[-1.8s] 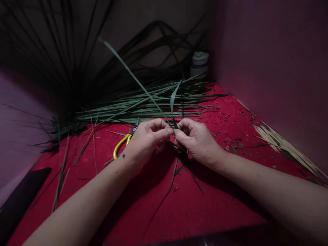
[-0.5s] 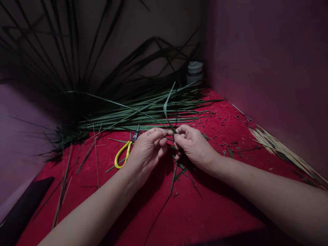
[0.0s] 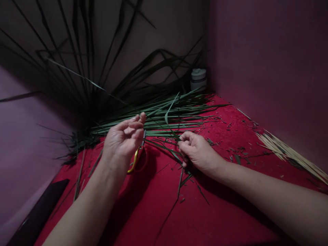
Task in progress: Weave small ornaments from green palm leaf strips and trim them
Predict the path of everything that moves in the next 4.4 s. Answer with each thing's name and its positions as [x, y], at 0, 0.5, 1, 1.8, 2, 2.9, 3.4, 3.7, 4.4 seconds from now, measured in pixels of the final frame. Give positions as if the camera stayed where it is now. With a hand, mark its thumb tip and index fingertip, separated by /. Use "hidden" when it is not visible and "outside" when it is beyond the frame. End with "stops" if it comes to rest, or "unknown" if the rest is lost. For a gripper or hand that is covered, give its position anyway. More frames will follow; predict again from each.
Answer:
green woven palm leaf ornament: [179, 143] [180, 142] [180, 146] [179, 147] [179, 144] [178, 145] [180, 143] [177, 141] [170, 147]
right hand: [177, 146]/[180, 144] [176, 141]/[181, 142] [175, 145]/[177, 140] [176, 147]/[179, 147] [175, 145]/[178, 145] [176, 152]/[175, 152] [179, 148]/[180, 148] [176, 145]/[179, 147] [171, 153]/[174, 153]

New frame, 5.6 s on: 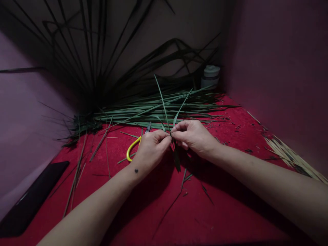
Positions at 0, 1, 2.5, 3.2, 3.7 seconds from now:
left hand: [172, 138]/[173, 148] [170, 143]/[172, 151] [179, 141]/[176, 146] [179, 143]/[174, 149] [179, 143]/[179, 149]
right hand: [174, 136]/[172, 137] [176, 142]/[174, 144] [178, 138]/[176, 131] [177, 132]/[173, 122] [178, 137]/[174, 125]

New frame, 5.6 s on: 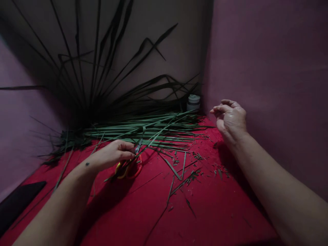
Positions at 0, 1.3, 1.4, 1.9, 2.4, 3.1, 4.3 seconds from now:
green woven palm leaf ornament: [134, 154] [138, 163] [135, 162] [133, 154] [155, 158] [150, 161] [149, 158]
right hand: [217, 108]/[225, 101] [205, 112]/[211, 112] [210, 111]/[215, 109] [198, 115]/[195, 115] [157, 144]/[160, 148] [156, 151]/[157, 159] [158, 162]/[157, 159]

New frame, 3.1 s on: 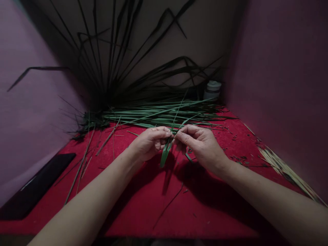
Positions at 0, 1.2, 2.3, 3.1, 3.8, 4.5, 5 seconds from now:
green woven palm leaf ornament: [168, 143] [166, 141] [176, 142] [176, 145] [178, 146] [177, 145] [176, 144]
left hand: [172, 135]/[170, 135] [166, 127]/[165, 128] [174, 140]/[177, 141] [176, 139]/[174, 145] [177, 145]/[176, 151] [179, 140]/[176, 144] [181, 140]/[175, 143]
right hand: [176, 134]/[176, 142] [175, 146]/[174, 143] [175, 147]/[174, 149] [177, 153]/[175, 147] [176, 149]/[178, 149] [175, 152]/[174, 154] [175, 152]/[173, 154]

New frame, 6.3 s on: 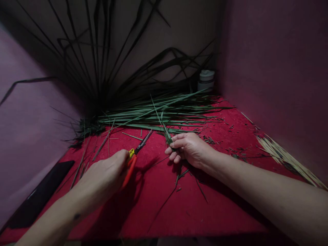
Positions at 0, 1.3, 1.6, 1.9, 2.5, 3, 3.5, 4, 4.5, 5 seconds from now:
green woven palm leaf ornament: [169, 139] [170, 140] [170, 140] [169, 140] [171, 141] [171, 141] [170, 140] [169, 129] [166, 130] [166, 132]
scissors with yellow and orange handles: [134, 153] [144, 149] [144, 148] [144, 146] [145, 150] [146, 151] [144, 151] [131, 146] stops
left hand: [127, 166]/[126, 167] [136, 162]/[138, 159] [137, 160]/[138, 154] [136, 157]/[137, 152] [137, 160]/[140, 156] [139, 161]/[142, 156] [137, 160]/[137, 159] [130, 152]/[124, 159] [164, 124]/[172, 120] [123, 76]/[126, 75]
right hand: [172, 147]/[171, 141] [172, 147]/[167, 138] [172, 147]/[167, 138] [172, 147]/[168, 136] [174, 146]/[168, 136] [174, 147]/[170, 141] [174, 148]/[170, 142] [174, 138]/[169, 131] [169, 138]/[162, 131] [170, 140]/[169, 136]

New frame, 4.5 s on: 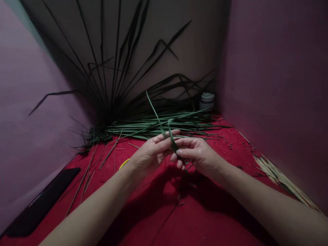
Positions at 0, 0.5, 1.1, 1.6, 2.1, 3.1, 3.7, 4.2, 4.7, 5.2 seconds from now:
green woven palm leaf ornament: [174, 146] [173, 147] [176, 152] [175, 155] [177, 149] [179, 149] [179, 151] stops
left hand: [173, 140]/[179, 137] [141, 99]/[145, 99] [162, 128]/[159, 126] [153, 108]/[154, 110] [157, 118]/[155, 118] [179, 149]/[176, 153] [179, 150]/[177, 153] [179, 148]/[175, 151] [176, 146]/[173, 149] [172, 141]/[170, 144]
right hand: [177, 152]/[170, 146] [177, 155]/[175, 150] [180, 157]/[175, 150] [180, 161]/[176, 154] [182, 155]/[179, 149] [180, 155]/[179, 155] stops

